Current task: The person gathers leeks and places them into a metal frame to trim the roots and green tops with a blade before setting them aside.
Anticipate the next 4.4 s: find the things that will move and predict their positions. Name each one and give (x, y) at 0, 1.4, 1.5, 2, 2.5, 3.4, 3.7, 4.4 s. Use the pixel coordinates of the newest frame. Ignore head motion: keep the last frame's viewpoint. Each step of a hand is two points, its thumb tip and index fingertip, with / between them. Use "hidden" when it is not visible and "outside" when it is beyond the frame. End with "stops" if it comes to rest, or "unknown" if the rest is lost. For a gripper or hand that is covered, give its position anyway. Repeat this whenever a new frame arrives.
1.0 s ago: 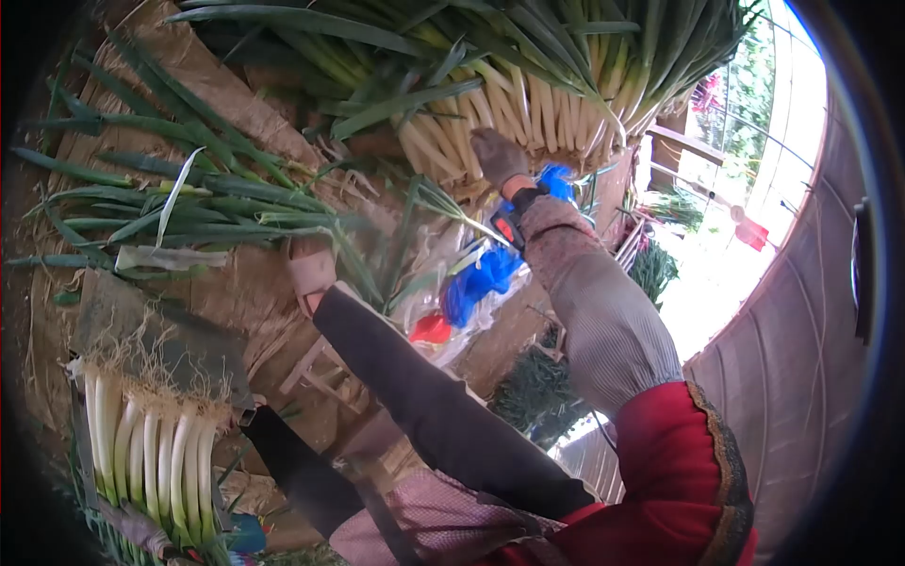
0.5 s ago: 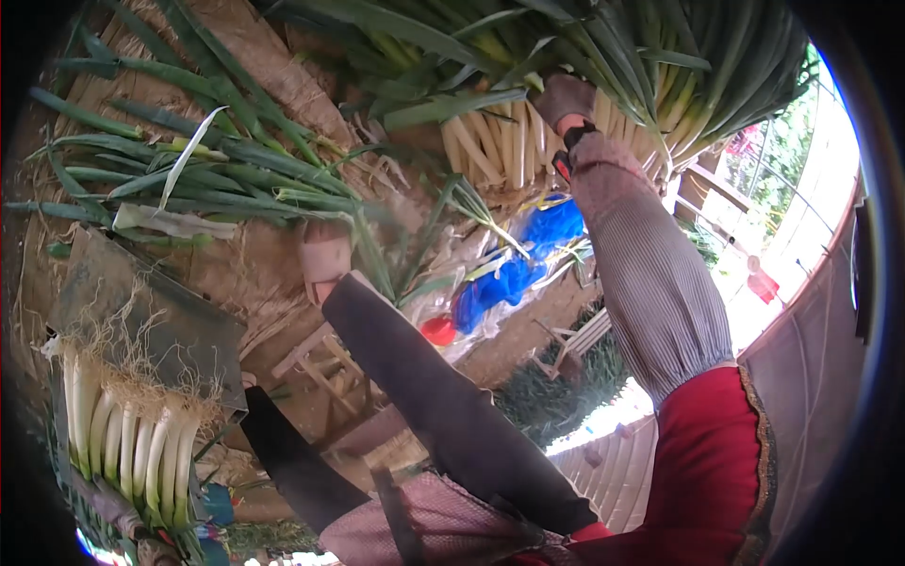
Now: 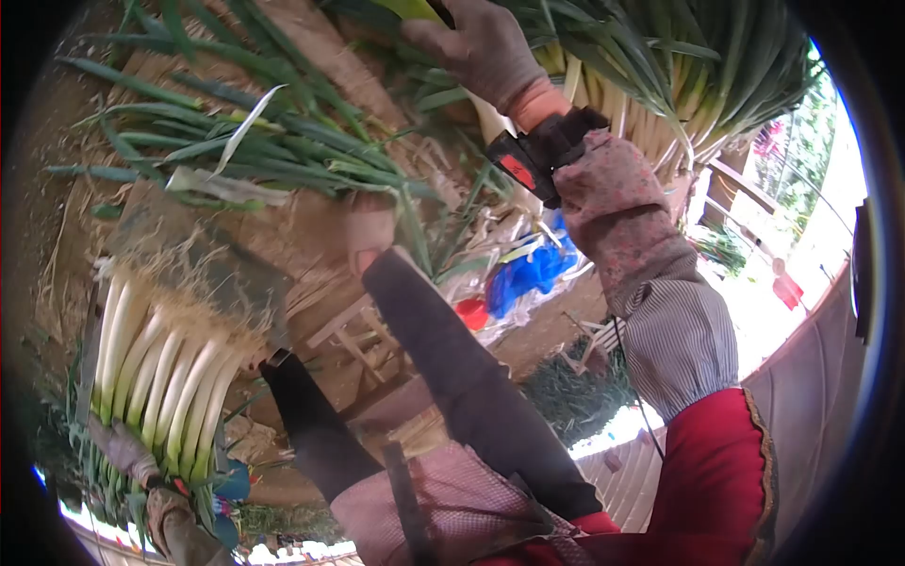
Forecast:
long leek with white stalk and green leaves: (431, 25) (236, 280) (227, 262) (56, 358) (233, 392) (100, 499) (102, 435) (111, 434)
white strip of leek skin: hidden (499, 165) (507, 160) (480, 149) (455, 140) stops
left hand: (109, 419)/(89, 411) (382, 325)/(373, 312) (394, 336)/(372, 322) (245, 476)/(236, 404) (347, 461)/(342, 433) (129, 434)/(115, 436) (134, 432)/(118, 431) (119, 434)/(99, 427)
right hand: (414, 33)/(425, 17) (452, 303)/(457, 285) (458, 286)/(462, 281) (534, 289)/(551, 266) (258, 390)/(253, 374) (116, 475)/(97, 477) (113, 412)/(103, 412) (128, 393)/(115, 390)

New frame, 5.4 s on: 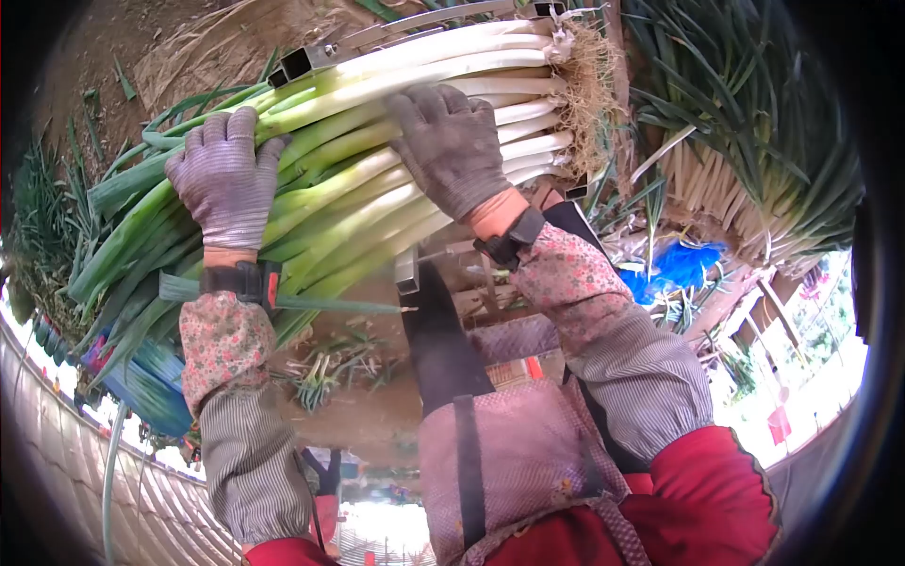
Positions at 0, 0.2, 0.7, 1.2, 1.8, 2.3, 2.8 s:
left hand: (275, 140)/(249, 114) (275, 143)/(251, 119) (286, 148)/(265, 133) (270, 120)/(250, 109) (249, 163)/(231, 139) (264, 117)/(240, 97) (271, 101)/(254, 84)
right hand: (396, 142)/(394, 106) (389, 135)/(389, 109) (426, 44)/(426, 26) (426, 41)/(425, 20) (424, 39)/(425, 23) (425, 41)/(427, 24) (433, 38)/(446, 21)

